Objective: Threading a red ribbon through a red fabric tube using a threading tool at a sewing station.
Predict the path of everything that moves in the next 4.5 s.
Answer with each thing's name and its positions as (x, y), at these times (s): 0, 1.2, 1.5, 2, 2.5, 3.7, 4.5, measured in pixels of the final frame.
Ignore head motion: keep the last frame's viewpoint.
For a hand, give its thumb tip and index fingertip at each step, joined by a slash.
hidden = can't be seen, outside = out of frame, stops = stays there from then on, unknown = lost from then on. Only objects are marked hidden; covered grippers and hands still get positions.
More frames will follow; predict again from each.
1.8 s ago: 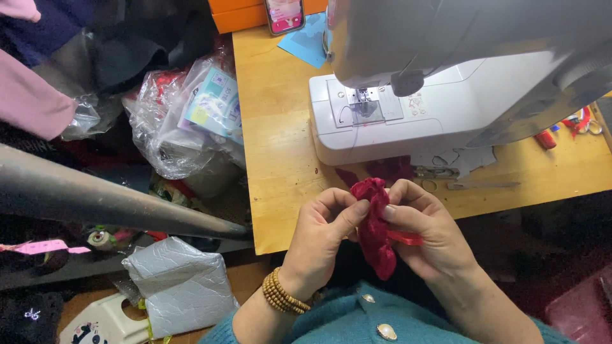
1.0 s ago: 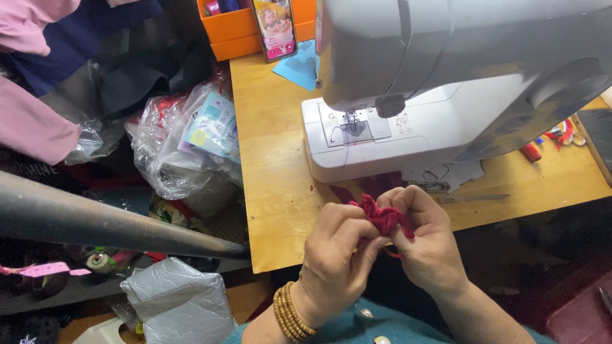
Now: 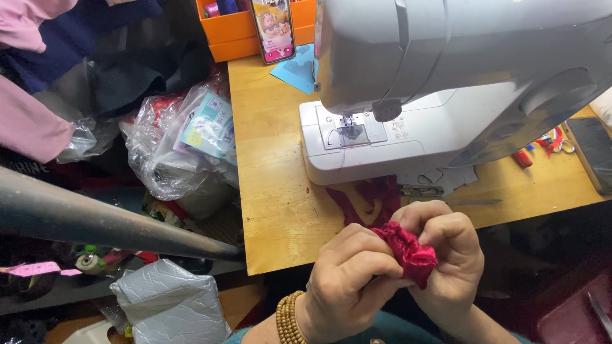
red velvet fabric tube: (409, 253) (409, 273) (413, 276) (425, 293) (435, 296) (418, 271) (459, 272)
left hand: (412, 273)/(402, 270) (387, 256)/(393, 259) (395, 265)/(399, 268) (413, 275)/(405, 266) (412, 284)/(412, 281) (414, 275)/(401, 268) (422, 241)/(428, 239)
right hand: (400, 265)/(426, 249) (404, 264)/(408, 242) (412, 264)/(414, 267) (435, 285)/(436, 284) (443, 287)/(441, 268) (417, 275)/(419, 278) (471, 263)/(469, 250)

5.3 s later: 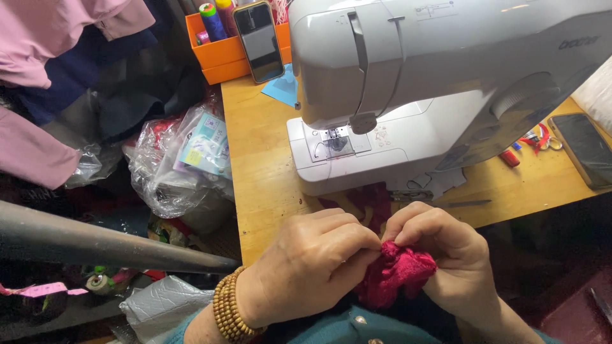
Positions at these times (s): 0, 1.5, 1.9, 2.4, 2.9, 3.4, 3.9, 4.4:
red velvet fabric tube: (394, 272) (379, 274) (371, 262) (367, 254) (365, 245) (354, 249) (355, 256) (363, 254)
left hand: (374, 248)/(372, 252) (359, 229)/(364, 217) (367, 230)/(367, 235) (354, 223)/(357, 224) (343, 218)/(347, 219) (342, 214)/(345, 209) (348, 239)/(338, 221) (354, 252)/(359, 250)
right hand: (398, 259)/(401, 248) (388, 260)/(408, 249) (374, 254)/(384, 243) (369, 256)/(382, 250) (349, 250)/(363, 244) (363, 244)/(378, 232) (374, 222)/(364, 220) (367, 225)/(370, 229)

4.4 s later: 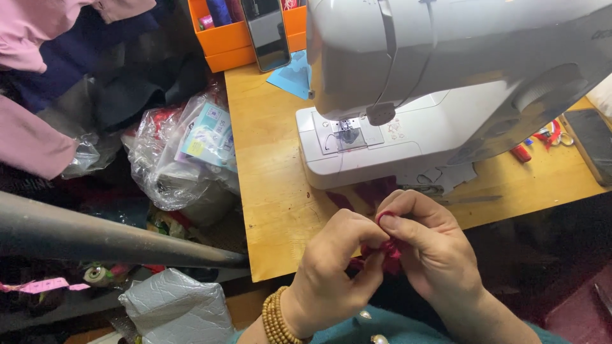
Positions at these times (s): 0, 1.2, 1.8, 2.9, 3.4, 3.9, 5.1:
red velvet fabric tube: (384, 250) (366, 228) (356, 209) (361, 236) (363, 237) (363, 249) (367, 259)
left hand: (376, 249)/(383, 246) (359, 223)/(354, 222) (356, 218)/(357, 217) (346, 219)/(345, 212) (357, 229)/(353, 228) (357, 235)/(348, 217) (362, 246)/(347, 243)
right hand: (387, 221)/(389, 224) (371, 224)/(375, 222) (374, 232)/(374, 217) (387, 225)/(388, 220) (367, 239)/(363, 230) (373, 229)/(372, 231) (388, 241)/(389, 239)

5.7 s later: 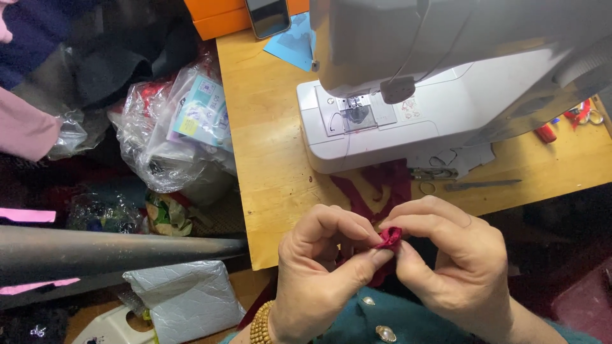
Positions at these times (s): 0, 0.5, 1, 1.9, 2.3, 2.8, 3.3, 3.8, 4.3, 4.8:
red velvet fabric tube: (387, 247) (390, 288) (386, 257) (366, 251) (374, 253) (356, 249) (367, 227) (387, 235) (385, 241) (389, 264)
left hand: (387, 253)/(364, 240) (376, 259)/(361, 239) (382, 246)/(371, 239) (367, 233)/(348, 237) (372, 233)/(371, 235) (359, 207)/(352, 208) (357, 196)/(351, 179) (380, 241)/(372, 221) (379, 242)/(382, 236) (379, 259)/(377, 259)
right hand: (392, 239)/(386, 231) (424, 261)/(412, 273) (411, 239)/(395, 245) (380, 258)/(372, 242) (391, 257)/(383, 255) (362, 257)/(377, 259) (386, 229)/(392, 227) (410, 239)/(415, 233) (406, 245)/(394, 217) (404, 249)/(400, 244)

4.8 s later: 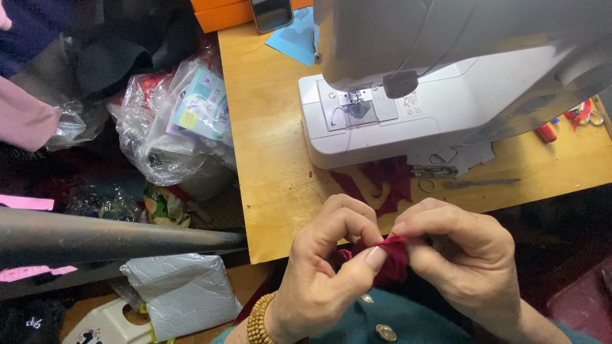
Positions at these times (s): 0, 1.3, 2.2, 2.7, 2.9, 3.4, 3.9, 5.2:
red velvet fabric tube: (388, 258) (391, 261) (392, 251) (401, 256) (404, 257) (381, 238) (390, 253) (406, 278)
left hand: (378, 252)/(376, 252) (377, 250)/(382, 242) (379, 260)/(385, 267) (384, 282)/(396, 278) (391, 272)/(392, 286) (395, 274)/(403, 276) (389, 250)/(383, 244) (386, 246)/(381, 249)
right hand: (403, 244)/(399, 238) (410, 249)/(405, 250) (413, 266)/(426, 256) (420, 281)/(447, 274) (411, 268)/(448, 262) (407, 256)/(410, 246) (406, 244)/(398, 244) (394, 244)/(391, 247)

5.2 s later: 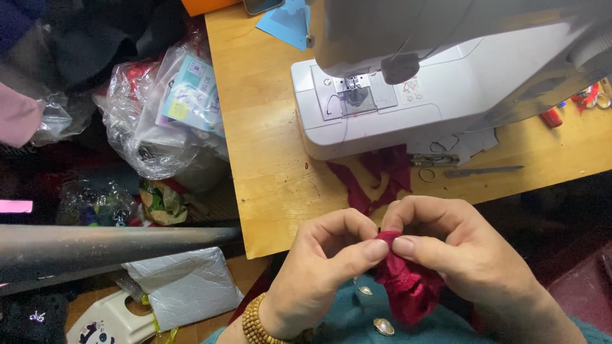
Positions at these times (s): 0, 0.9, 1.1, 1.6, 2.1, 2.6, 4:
red velvet fabric tube: (404, 278) (405, 274) (395, 265) (383, 255) (383, 254) (379, 245) (388, 281)
left hand: (384, 246)/(378, 248) (369, 240)/(374, 234) (382, 252)/(367, 246) (366, 276)/(373, 273) (371, 290)/(368, 295) (373, 284)/(372, 290) (374, 237)/(373, 250)
right hand: (392, 242)/(389, 244) (398, 248)/(403, 228) (397, 248)/(408, 232) (393, 265)/(400, 254) (396, 257)/(425, 257) (406, 278)/(413, 264) (385, 262)/(397, 233)

